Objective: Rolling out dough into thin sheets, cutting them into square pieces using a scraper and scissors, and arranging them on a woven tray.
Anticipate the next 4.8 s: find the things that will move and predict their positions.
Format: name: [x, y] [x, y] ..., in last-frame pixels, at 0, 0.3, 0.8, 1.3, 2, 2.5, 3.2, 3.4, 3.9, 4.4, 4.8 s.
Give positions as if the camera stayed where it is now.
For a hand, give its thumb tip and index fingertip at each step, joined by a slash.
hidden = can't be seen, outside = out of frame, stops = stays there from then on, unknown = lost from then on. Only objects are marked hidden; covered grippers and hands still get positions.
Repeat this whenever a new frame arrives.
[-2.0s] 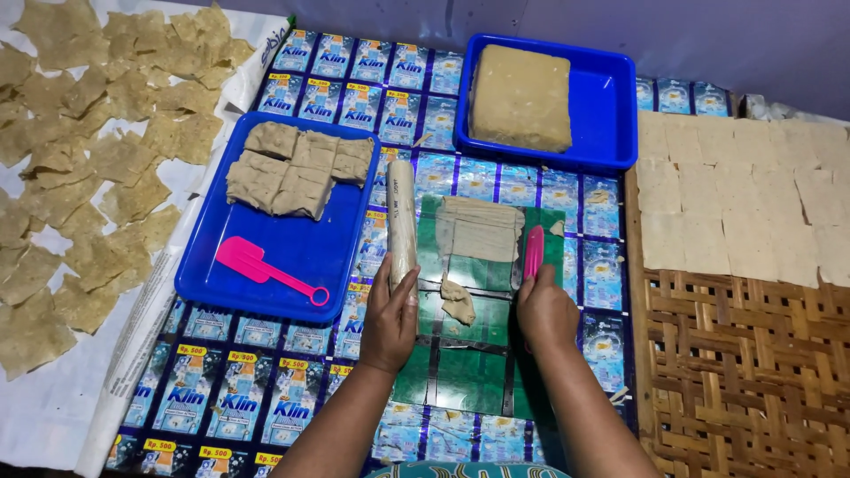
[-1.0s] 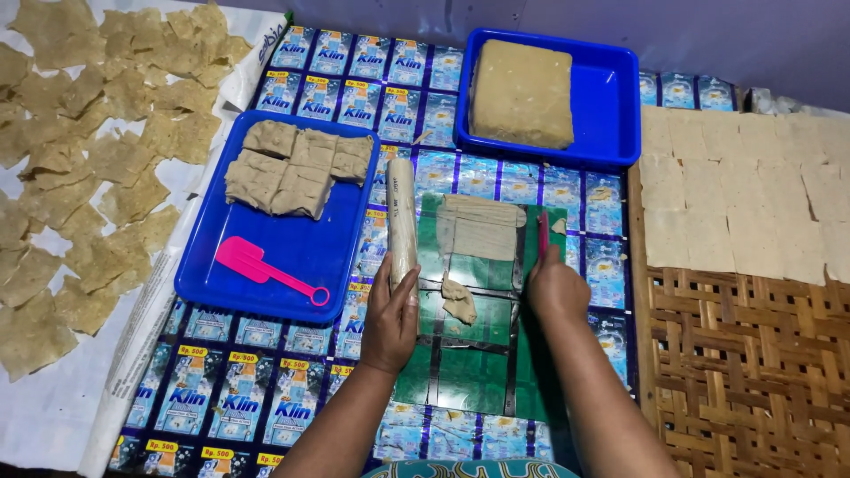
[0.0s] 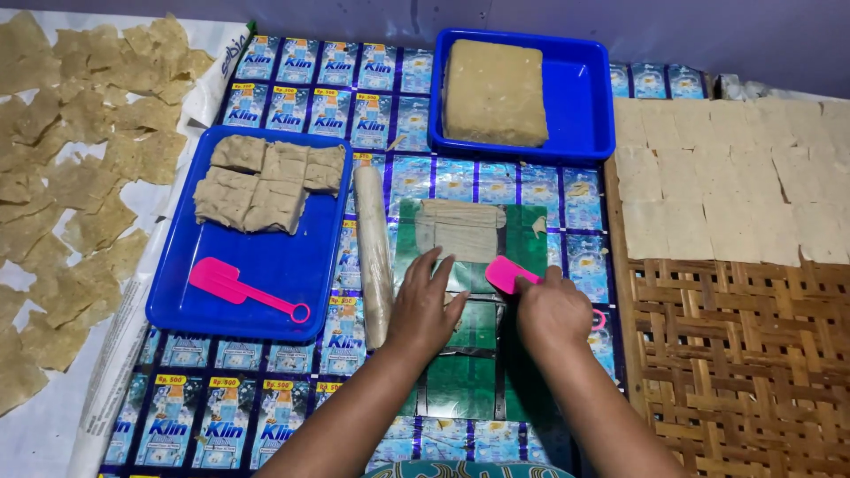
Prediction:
pink plastic scraper: [521, 280] [522, 267] [526, 271] [537, 263] [537, 263] [537, 263] [537, 263] [537, 263] [541, 262] [528, 262] [529, 247]
thin square dough piece: [466, 243] [467, 240] [460, 237] [461, 232] [615, 315] [659, 284] [663, 286] [660, 286] [656, 293] stops
left hand: [463, 296]/[452, 259] [494, 274]/[486, 247] [457, 232]/[445, 212] [455, 232]/[441, 192] [542, 352]/[538, 323] [549, 379]/[552, 354] [552, 379]/[555, 355] [551, 379]/[554, 356] [549, 375]/[554, 351] [412, 331]/[410, 306] [409, 328]/[407, 303]
right hand: [522, 286]/[526, 289] [523, 274]/[525, 277] [536, 293]/[531, 271] [507, 246]/[485, 239] [653, 312]/[629, 300] [672, 302]/[679, 299] [683, 310]/[688, 299] [683, 310]/[691, 300] [583, 312]/[589, 288] [554, 295]/[559, 288] [532, 277]/[542, 272]

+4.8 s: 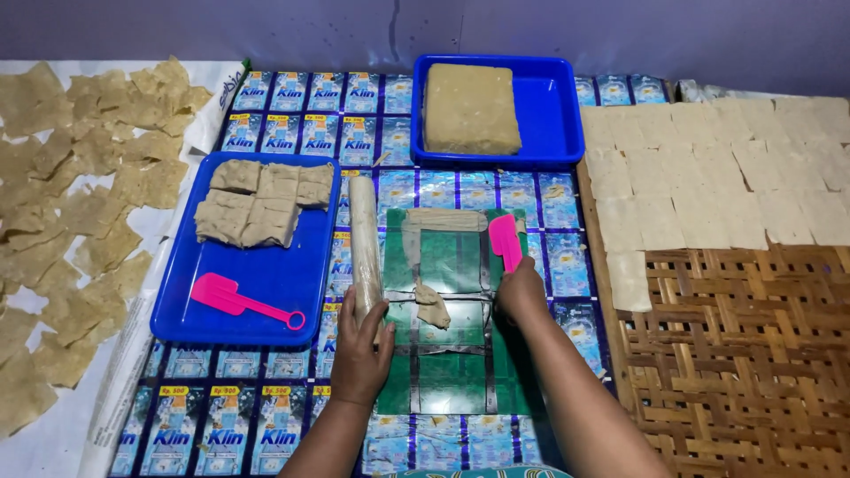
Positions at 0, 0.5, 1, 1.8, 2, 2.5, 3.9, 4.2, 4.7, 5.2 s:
pink plastic scraper: [509, 250] [449, 235] [425, 343] [417, 274] [433, 239] [477, 284] [492, 338] [507, 369] stops
plastic-wrapped rolling pin: [364, 252] [361, 249] [357, 248] [359, 247] [358, 249] [357, 249] [401, 253] [423, 223] [439, 221] [437, 217]
leftover dough piece: [432, 305] [432, 305] [432, 305] [440, 262] [430, 224] [441, 221] [441, 221] hidden hidden hidden
dough trimming strip: [444, 219] [411, 221] [412, 226] [419, 222] hidden hidden hidden hidden hidden hidden
left hand: [391, 328]/[387, 304] [383, 329]/[377, 303] [376, 327]/[371, 301] [379, 325]/[377, 296] [379, 325]/[376, 297] [378, 326]/[377, 297] [374, 311]/[358, 267] [384, 254]/[385, 214] [402, 193]/[397, 201] [395, 189]/[390, 170]
right hand: [510, 276]/[520, 270] [464, 275]/[467, 265] [456, 365]/[459, 353] [447, 304]/[435, 275] [456, 267]/[444, 240] [504, 286]/[507, 283] [524, 313]/[534, 325] [462, 184]/[472, 185] [470, 192]/[480, 201] [472, 195]/[472, 170]

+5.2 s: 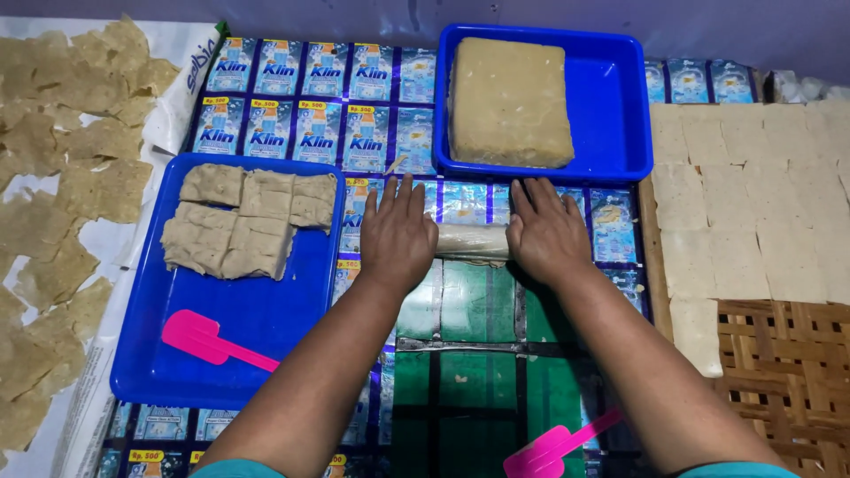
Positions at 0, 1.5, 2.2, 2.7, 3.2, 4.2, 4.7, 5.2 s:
plastic-wrapped rolling pin: [471, 240] [460, 330] [475, 290] [481, 255] [479, 269] [476, 302] [579, 250] [573, 305]
leftover dough piece: hidden [472, 266] [479, 291] stops
left hand: [426, 215]/[419, 187] [447, 263]/[460, 236] [441, 317]/[444, 272] [434, 226]/[429, 231] [430, 249]/[424, 248] [432, 293]/[426, 254] outside/[501, 461] outside/[475, 466]
right hand: [517, 218]/[517, 184] [488, 259]/[494, 256] [534, 269]/[554, 283] [533, 227]/[537, 226] [529, 246]/[529, 213] [513, 294]/[536, 251] [572, 343]/[606, 333] [569, 385]/[603, 381]

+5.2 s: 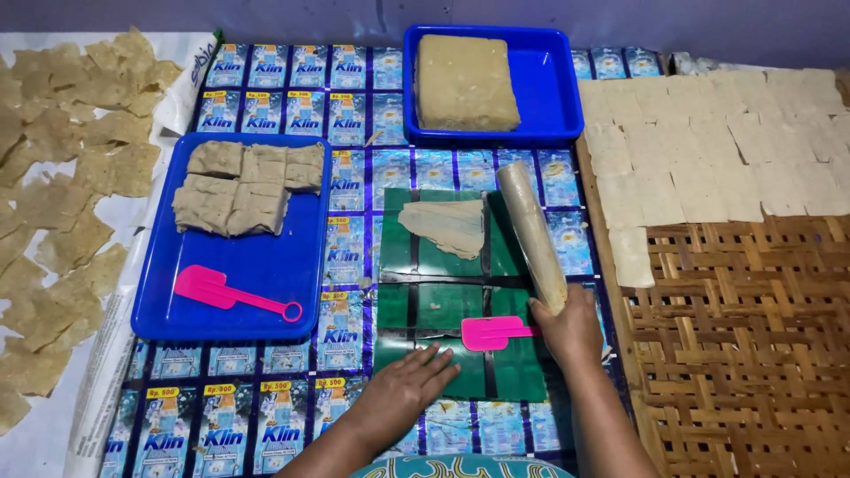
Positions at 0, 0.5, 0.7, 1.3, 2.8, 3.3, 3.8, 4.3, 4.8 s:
plastic-wrapped rolling pin: [534, 242] [456, 223] [450, 221] [443, 233] [511, 212] [505, 216] [508, 208] [453, 212] [447, 225]
left hand: [429, 395]/[457, 367] [439, 300]/[438, 281] [420, 183]/[421, 170] [408, 213]/[402, 191] [427, 238]/[389, 207] [433, 222]/[399, 196] [429, 210]/[409, 176] [416, 162]/[403, 133] [410, 197]/[401, 170]
right hand: [534, 303]/[563, 299] [494, 259]/[500, 222] [472, 222]/[473, 207] [468, 218]/[478, 189] [518, 259]/[548, 232] [517, 258]/[545, 232] [519, 254]/[546, 228] [480, 226]/[482, 193] [471, 200]/[468, 178]

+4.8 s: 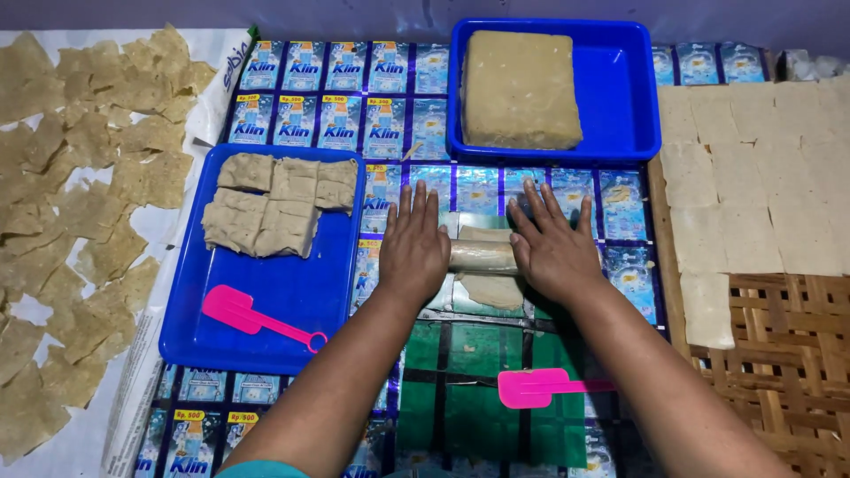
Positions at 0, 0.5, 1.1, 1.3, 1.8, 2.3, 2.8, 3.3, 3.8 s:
plastic-wrapped rolling pin: [483, 256] [495, 297] [491, 249] [489, 234] [488, 252] [491, 297] [496, 322] [372, 264] [372, 282]
left hand: [443, 229]/[434, 195] [440, 299]/[431, 261] [445, 203]/[433, 173] [442, 169]/[428, 140] [441, 226]/[430, 192] [441, 315]/[431, 275] [451, 329]/[443, 288] [395, 332]/[367, 313] [401, 360]/[371, 330]
right hand: [514, 235]/[511, 205] [510, 308]/[523, 259] [511, 207]/[518, 173] [513, 172]/[521, 136] [508, 223]/[520, 187] [507, 310]/[533, 263] [511, 363]/[529, 312] [615, 415]/[622, 432] [568, 418]/[563, 432]

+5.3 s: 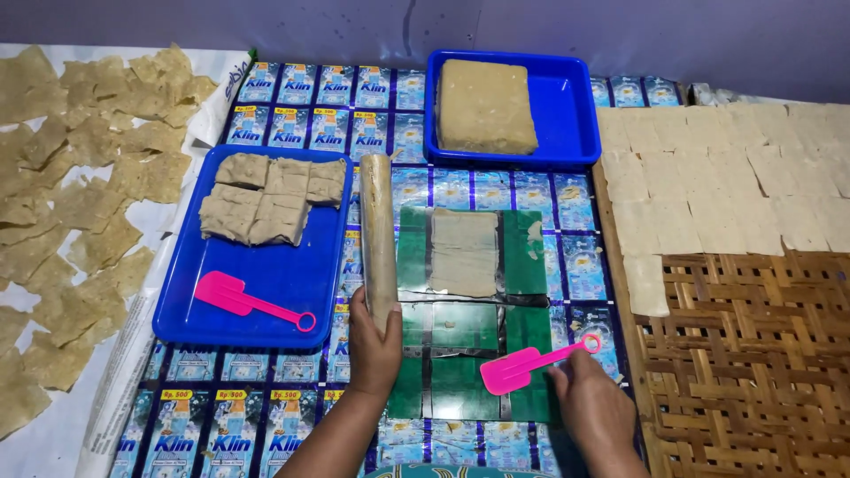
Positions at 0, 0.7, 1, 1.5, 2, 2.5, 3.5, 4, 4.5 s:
pink plastic scraper: [535, 362] [527, 261] [519, 227] [493, 222] [442, 220] [517, 261] [486, 243] [507, 288] [503, 266]
left hand: [396, 310]/[366, 287] [423, 324]/[416, 283] [453, 338]/[443, 296] [451, 333]/[431, 292] [448, 346]/[443, 303] [451, 353]/[448, 313] stops
right hand: [554, 374]/[572, 372] [540, 271]/[529, 258] [532, 227]/[531, 224] [500, 224]/[499, 221] [443, 226]/[452, 220] [530, 263]/[527, 258] [498, 253]/[498, 246] [511, 303]/[525, 303] [504, 281]/[518, 281]

